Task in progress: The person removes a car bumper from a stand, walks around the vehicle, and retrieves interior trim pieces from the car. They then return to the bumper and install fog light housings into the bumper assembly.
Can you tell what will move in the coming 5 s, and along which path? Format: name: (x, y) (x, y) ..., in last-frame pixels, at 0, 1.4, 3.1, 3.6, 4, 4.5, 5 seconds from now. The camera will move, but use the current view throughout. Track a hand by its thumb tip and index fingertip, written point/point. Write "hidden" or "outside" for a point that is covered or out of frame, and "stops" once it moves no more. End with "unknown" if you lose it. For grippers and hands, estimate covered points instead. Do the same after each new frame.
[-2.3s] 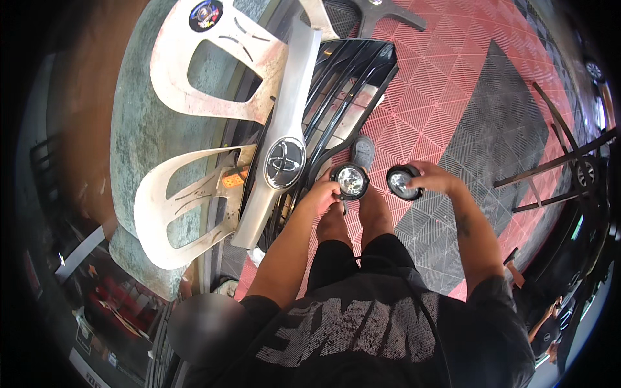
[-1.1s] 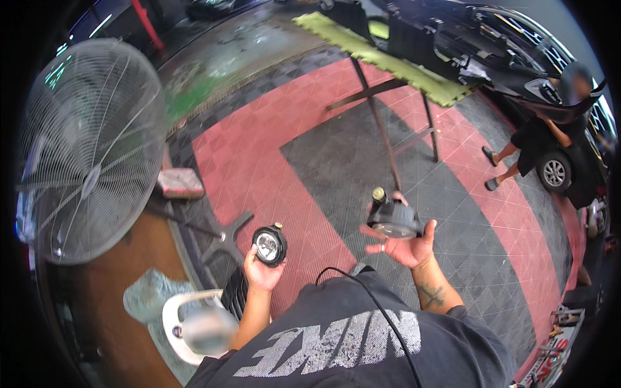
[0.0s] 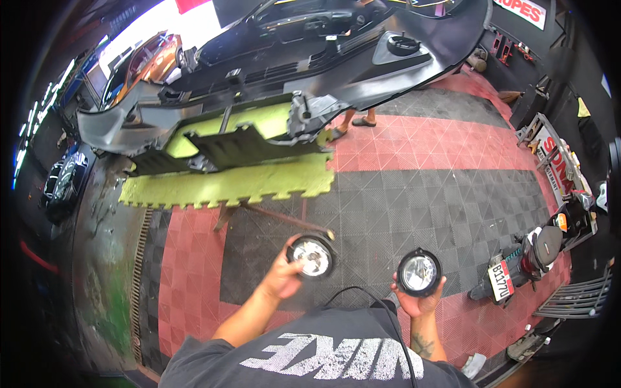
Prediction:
round fog light with black housing: (419, 273) (434, 80) (409, 71) (422, 76) (426, 80) stops
round fog light with black housing: (310, 257) (423, 110) (449, 113) (435, 92) (430, 81) (428, 72) (430, 76)
black car bumper: (281, 92) (281, 92) (281, 92) (281, 92) (281, 92) (360, 137) (356, 140)
left hand: (304, 265)/(305, 237) (417, 102)/(415, 103) (456, 109)/(453, 129) (446, 86)/(448, 107) (437, 72)/(448, 106) (428, 65)/(440, 93) (423, 69)/(436, 93)
right hand: (448, 278)/(418, 258) (445, 77)/(440, 75) (409, 71)/(411, 72) (415, 70)/(427, 80) (410, 72)/(431, 82) (411, 74)/(435, 86) (407, 75)/(431, 81)

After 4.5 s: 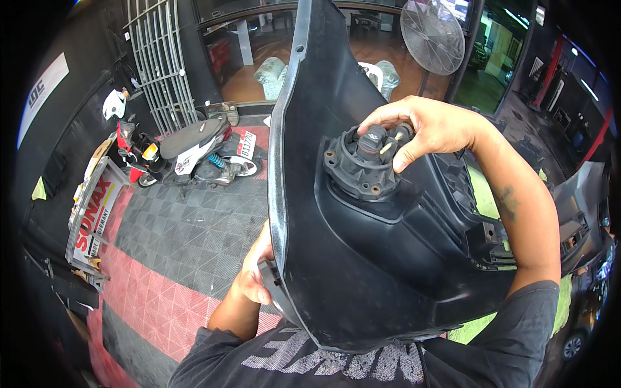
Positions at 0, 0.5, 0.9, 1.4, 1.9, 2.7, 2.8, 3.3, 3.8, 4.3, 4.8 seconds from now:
round fog light with black housing: (365, 162) (367, 163) (370, 155) (374, 160) (374, 159) (372, 157) (370, 160) (368, 158) (367, 159) (364, 157) (385, 140)
round fog light with black housing: (276, 289) (275, 284) (292, 292) (296, 289) (282, 290) (289, 291) (295, 292) (290, 296) (293, 295) (297, 295) (300, 294)
left hand: (268, 302)/(295, 211) (281, 312)/(300, 217) (281, 308)/(301, 209) (280, 304)/(304, 204) (268, 306)/(304, 211) (271, 302)/(304, 209) (275, 303)/(304, 210) (281, 306)/(305, 219) (277, 300)/(302, 222) (274, 306)/(292, 233) (278, 301)/(298, 208)
right hand: (396, 174)/(363, 132) (403, 178)/(369, 136) (398, 152)/(397, 128) (384, 155)/(406, 141) (392, 161)/(400, 136) (405, 139)/(361, 127) (402, 136)/(358, 132) (402, 122)/(361, 88) (371, 144)/(364, 101) (359, 140)/(351, 112) (387, 116)/(365, 96)

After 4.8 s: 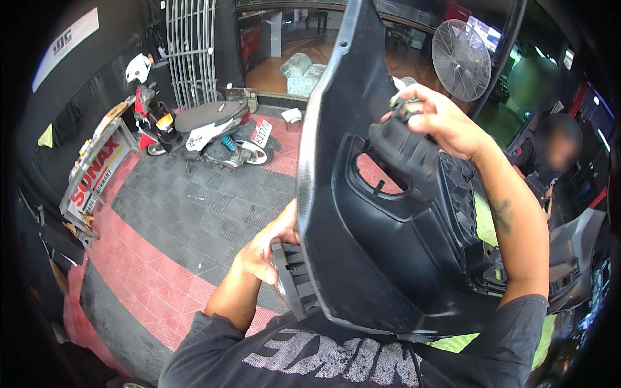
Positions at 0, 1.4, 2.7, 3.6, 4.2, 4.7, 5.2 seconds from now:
round fog light with black housing: (404, 144) (418, 130) (385, 160) (387, 159) (381, 162) (387, 153) (383, 161)
left hand: (274, 281)/(308, 195) (270, 279)/(320, 186) (264, 280)/(313, 190) stops
right hand: (410, 121)/(392, 100) (421, 97)/(397, 95) (380, 146)/(380, 103) (380, 165)/(401, 126) (424, 176)/(367, 133) (413, 177)/(380, 128) (414, 182)/(375, 144)

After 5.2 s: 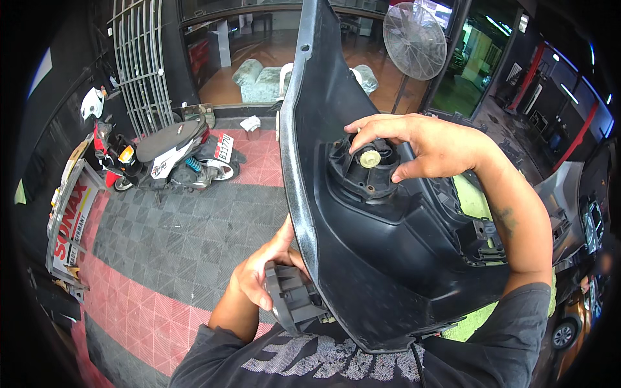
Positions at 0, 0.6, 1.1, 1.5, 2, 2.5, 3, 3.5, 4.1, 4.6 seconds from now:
round fog light with black housing: (367, 166) (361, 177) (354, 186) (359, 204) (355, 206) (350, 205) (348, 200) (351, 189) (350, 190) (357, 172)
round fog light with black housing: (293, 297) (283, 300) (234, 272) (233, 291) (230, 291) (225, 280) (229, 270) (227, 238) (230, 238) (232, 239)
black car bumper: (417, 223) (415, 234) (415, 227) (426, 219) (416, 201) (393, 199) (390, 209) (387, 205) stops
left hand: (270, 309)/(299, 208) (262, 319)/(301, 242) (236, 309)/(305, 250) (226, 311)/(300, 308) (226, 307)/(301, 306) (231, 308)/(308, 312) (228, 291)/(289, 296) (220, 260)/(279, 267) (221, 260)/(283, 267) (213, 256)/(276, 258)
right hand: (401, 181)/(356, 150) (398, 193)/(347, 158) (405, 218)/(351, 185) (358, 259)/(355, 217) (364, 258)/(349, 211) (354, 253)/(353, 183) (354, 247)/(355, 172) (362, 207)/(359, 170) (359, 213)/(359, 174) (391, 181)/(391, 139)

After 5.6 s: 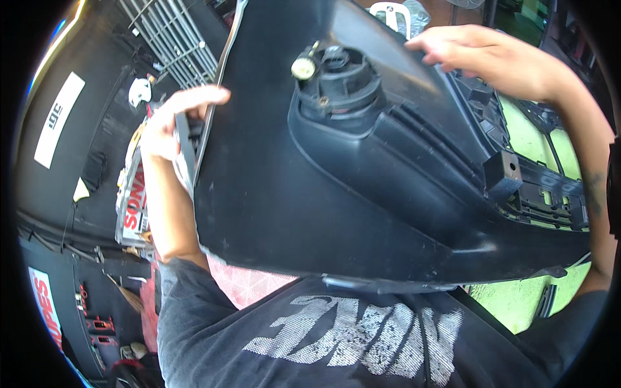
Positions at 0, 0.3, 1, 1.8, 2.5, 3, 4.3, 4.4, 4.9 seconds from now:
round fog light with black housing: (186, 150) (211, 154) (346, 250) (365, 258) (353, 259) (268, 250) (246, 294) (249, 297) (281, 202)
black car bumper: (398, 165) (430, 117) stops
left hand: (172, 160)/(215, 95) (176, 152)/(222, 72) (341, 238)/(350, 243) (363, 247)/(366, 251) (348, 253)/(354, 254) (257, 245)/(269, 245) (237, 284)/(247, 282) (239, 285)/(249, 284) (273, 189)/(283, 197)
right hand: (436, 51)/(418, 47) (530, 97)/(504, 53) (391, 307)/(401, 301) (421, 323)/(428, 322) (413, 326)/(421, 322) (379, 306)/(387, 302) (122, 288)/(110, 281) (120, 290)/(107, 279) (139, 372)/(137, 370)

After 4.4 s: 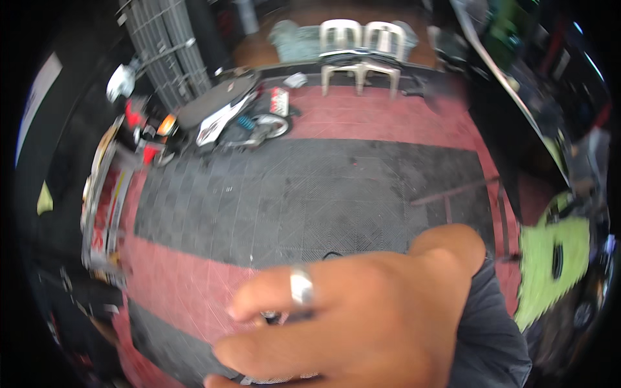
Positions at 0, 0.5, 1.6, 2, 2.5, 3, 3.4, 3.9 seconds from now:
round fog light with black housing: (271, 316) (310, 207) (464, 283) (521, 275) (532, 270) (541, 261) stops
left hand: (257, 303)/(269, 301) (305, 191)/(312, 201) (472, 267)/(473, 273) (527, 259)/(525, 262) (537, 260)/(531, 251) (544, 259)/(541, 245) (544, 256)/(537, 244) (542, 259)/(534, 239)

